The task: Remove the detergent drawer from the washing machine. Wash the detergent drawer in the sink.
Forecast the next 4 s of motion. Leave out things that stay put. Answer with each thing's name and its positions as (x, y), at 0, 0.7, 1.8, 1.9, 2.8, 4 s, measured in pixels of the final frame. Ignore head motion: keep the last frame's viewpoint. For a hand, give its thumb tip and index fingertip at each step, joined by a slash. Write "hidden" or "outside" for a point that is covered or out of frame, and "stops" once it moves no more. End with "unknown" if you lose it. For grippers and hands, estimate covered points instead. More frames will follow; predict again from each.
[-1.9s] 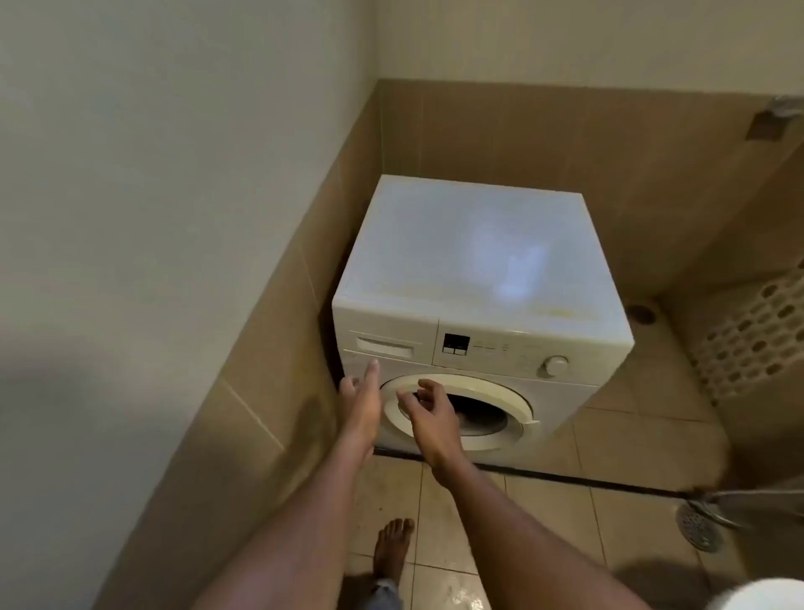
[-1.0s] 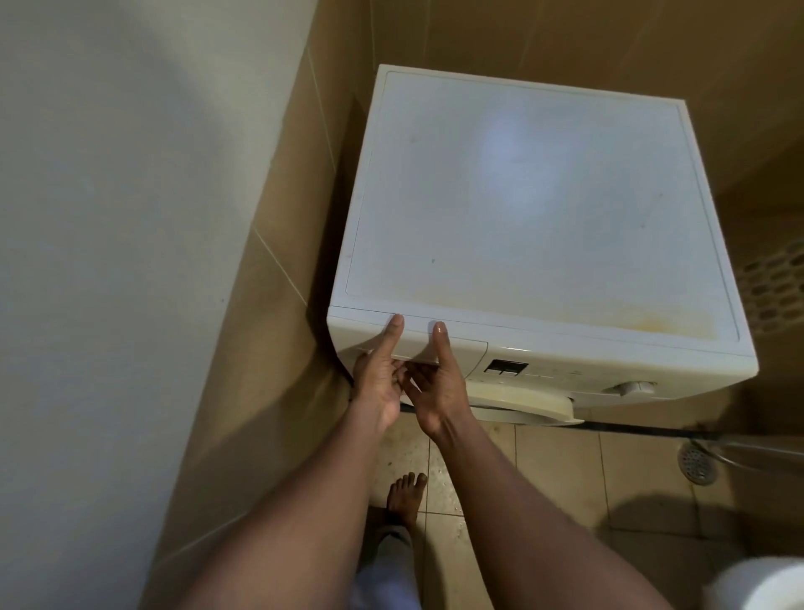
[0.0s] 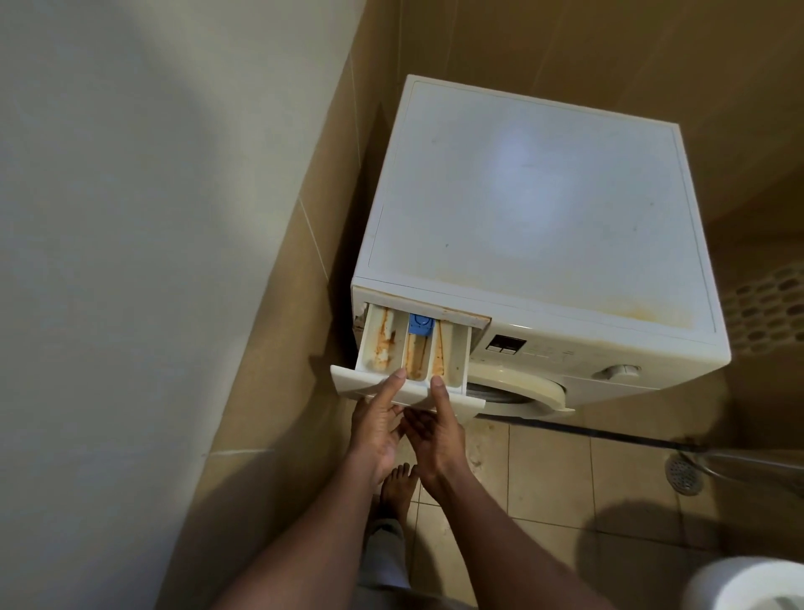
white detergent drawer with blue insert: (413, 353) (411, 363) (410, 405) (421, 423) outside hidden
left hand: (408, 381)/(395, 379) (408, 393)/(398, 391) (406, 467)/(408, 457) (409, 489)/(404, 464) outside unknown
right hand: (429, 384)/(415, 392) (416, 381)/(412, 402) (403, 433)/(423, 373) (425, 449)/(444, 406) outside unknown

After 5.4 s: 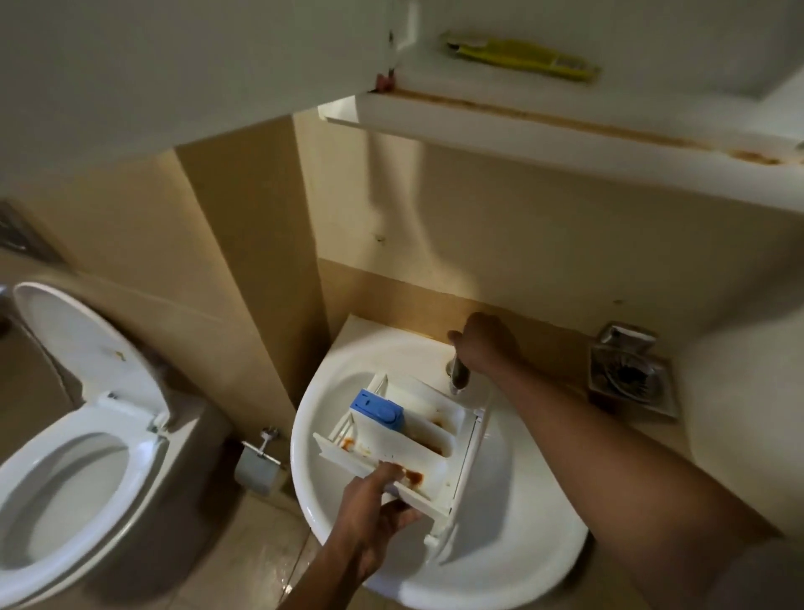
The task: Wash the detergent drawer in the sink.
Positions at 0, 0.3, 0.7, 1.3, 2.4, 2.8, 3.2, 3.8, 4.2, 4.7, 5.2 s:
white detergent drawer with blue insert: (408, 447) (415, 439) (433, 442) (422, 445) (441, 467) (442, 481) (480, 449) (465, 443) (443, 455) (429, 468) (426, 471)
left hand: (408, 482)/(412, 474) (411, 470)/(408, 461) (429, 468)/(424, 460) (419, 481)/(419, 473) (421, 436)/(408, 436) (414, 420)/(413, 418) (414, 395)/(385, 385) (417, 444)/(419, 410) (344, 406)/(356, 417) (365, 446)/(381, 449) (399, 479)/(397, 493)
right hand: (451, 335)/(466, 340) (470, 343)/(472, 338) (474, 347)/(474, 333) (472, 343)/(472, 333) (468, 504)/(467, 518) (461, 528)/(459, 549) (459, 491)/(454, 508) (444, 490)/(455, 486) (470, 498)/(465, 509) (480, 481)/(487, 493) (463, 442)/(466, 437)

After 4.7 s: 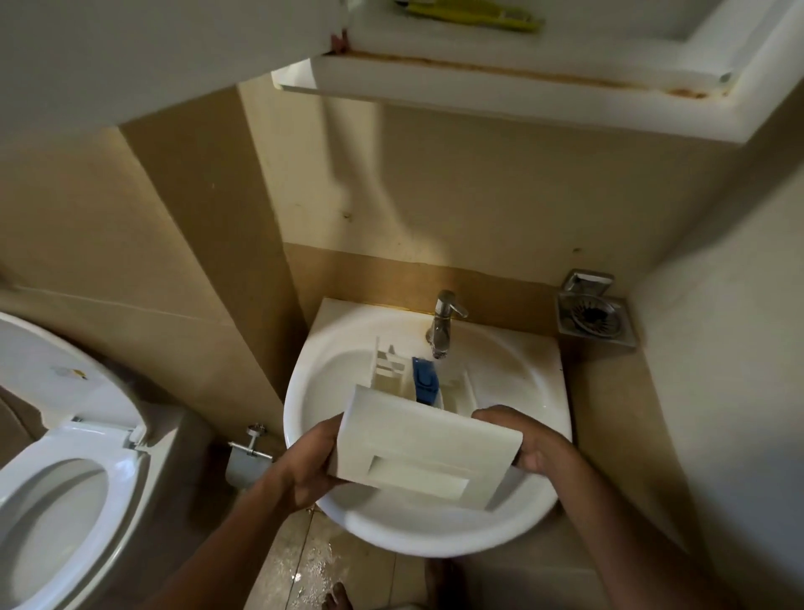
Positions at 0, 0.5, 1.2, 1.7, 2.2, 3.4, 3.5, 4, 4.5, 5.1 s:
white detergent drawer with blue insert: (425, 428) (421, 433) (411, 414) (414, 412) (417, 413) (442, 411) (419, 420) (472, 402) (470, 407) (443, 441)
left hand: (361, 416)/(376, 418) (398, 442)/(396, 456) (414, 446)/(410, 439) (416, 446)/(402, 433) (418, 442)/(403, 429) (440, 445)/(439, 443) (421, 448)/(422, 454) (420, 428)/(433, 433) (423, 402)/(432, 411) (405, 426)/(410, 419)
right hand: (472, 432)/(480, 440) (451, 401)/(454, 396) (430, 356)/(424, 349) (431, 381)/(422, 383) (415, 395)/(410, 392) (489, 428)/(492, 382) (464, 427)/(474, 376) (467, 384)/(503, 341) (504, 392)/(518, 357) (485, 410)/(467, 395)

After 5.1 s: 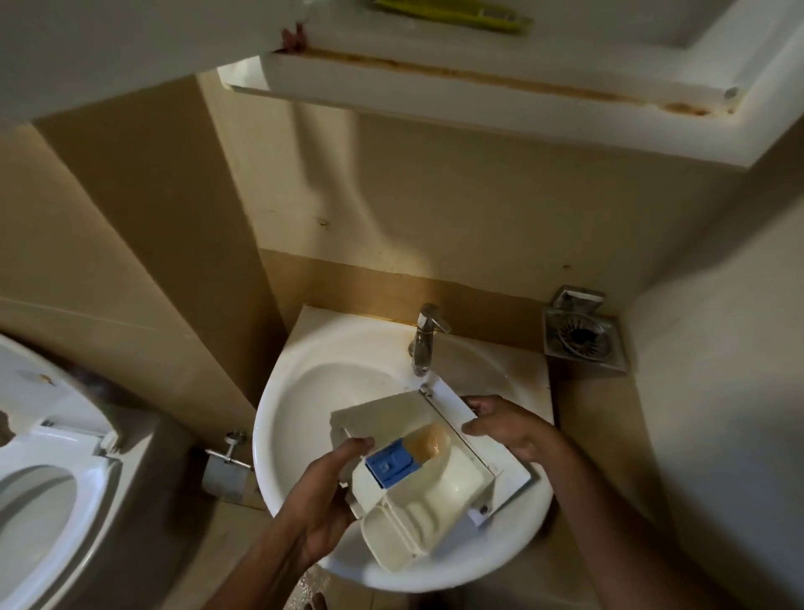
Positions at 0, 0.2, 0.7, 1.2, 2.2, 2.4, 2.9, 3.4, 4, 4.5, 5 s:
white detergent drawer with blue insert: (418, 468) (417, 458) (407, 451) (397, 454) (397, 457) (397, 455) (406, 450) (407, 453) (403, 453) (405, 453) (398, 459)
left hand: (376, 454)/(383, 445) (393, 468)/(398, 457) (387, 471)/(394, 463) (383, 493)/(383, 496) (386, 471)/(371, 446) (384, 471)/(379, 452) (393, 456)/(393, 460) (392, 451)/(394, 454) (386, 455)/(392, 452) (386, 451)/(392, 449) (379, 453)/(384, 449)
right hand: (466, 433)/(448, 415) (446, 410)/(432, 396) (423, 388)/(415, 386) (407, 381)/(405, 381) (405, 390)/(396, 388) (405, 389)/(400, 387) (415, 388)/(416, 380) (400, 431)/(397, 440) (399, 401)/(394, 399) (410, 388)/(399, 384) (435, 422)/(414, 414)

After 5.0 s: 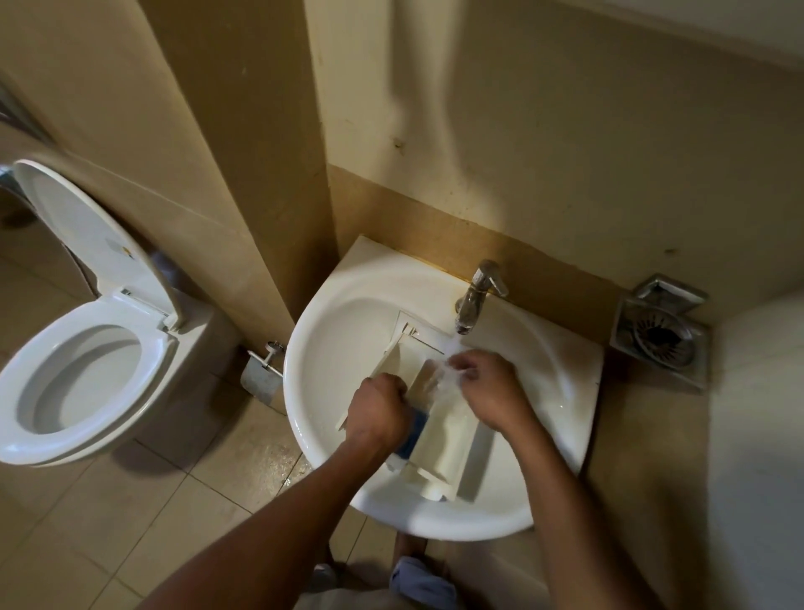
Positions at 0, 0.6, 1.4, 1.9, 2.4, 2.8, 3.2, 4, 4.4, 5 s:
white detergent drawer with blue insert: (418, 409) (450, 411) (449, 405) (444, 406) (414, 422) (429, 405) (437, 411) (433, 414) (410, 430) (449, 388)
left hand: (401, 397)/(408, 395) (375, 416)/(389, 420) (394, 436)/(417, 434) (406, 453)/(418, 458) (350, 437)/(369, 458) (376, 408)/(392, 377) (390, 419)/(392, 376) (331, 325)/(348, 352) (354, 377)/(365, 399) (432, 406)/(399, 352)
right hand: (466, 384)/(446, 370) (489, 449)/(476, 431) (481, 375)/(479, 405) (423, 301)/(455, 328) (477, 411)/(463, 425) (493, 439)/(478, 425) (477, 458)/(484, 415) (487, 453)/(472, 412) (472, 419)/(457, 399) (509, 361)/(508, 347)

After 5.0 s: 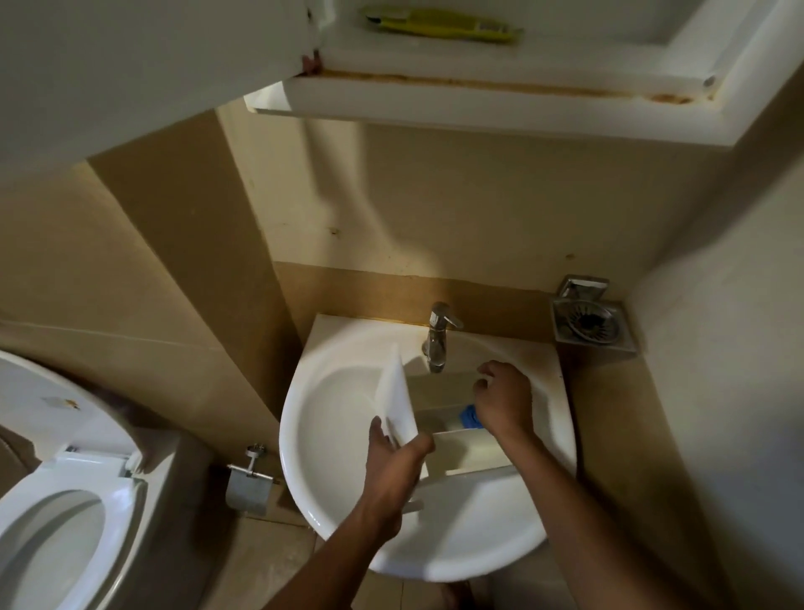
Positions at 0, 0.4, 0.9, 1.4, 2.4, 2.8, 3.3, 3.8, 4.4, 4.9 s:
white detergent drawer with blue insert: (442, 424) (417, 429) (427, 428) (429, 426) (425, 432) (429, 441) (430, 436) (417, 447) (379, 430) (401, 452)
left hand: (435, 445)/(388, 407) (403, 471)/(372, 422) (402, 454)/(391, 418) (401, 422)/(379, 397) (399, 412)/(395, 410) (406, 426)/(374, 408) (378, 448)/(388, 446) (383, 470)/(394, 473) (407, 495)/(423, 496) (452, 488)/(455, 489)
right hand: (484, 382)/(478, 370) (439, 374)/(432, 367) (412, 400)/(403, 394) (425, 368)/(421, 367) (412, 384)/(410, 386) (495, 439)/(483, 422) (481, 431)/(483, 427) (434, 398)/(457, 368) (426, 430)/(441, 426) (463, 442)/(455, 415)

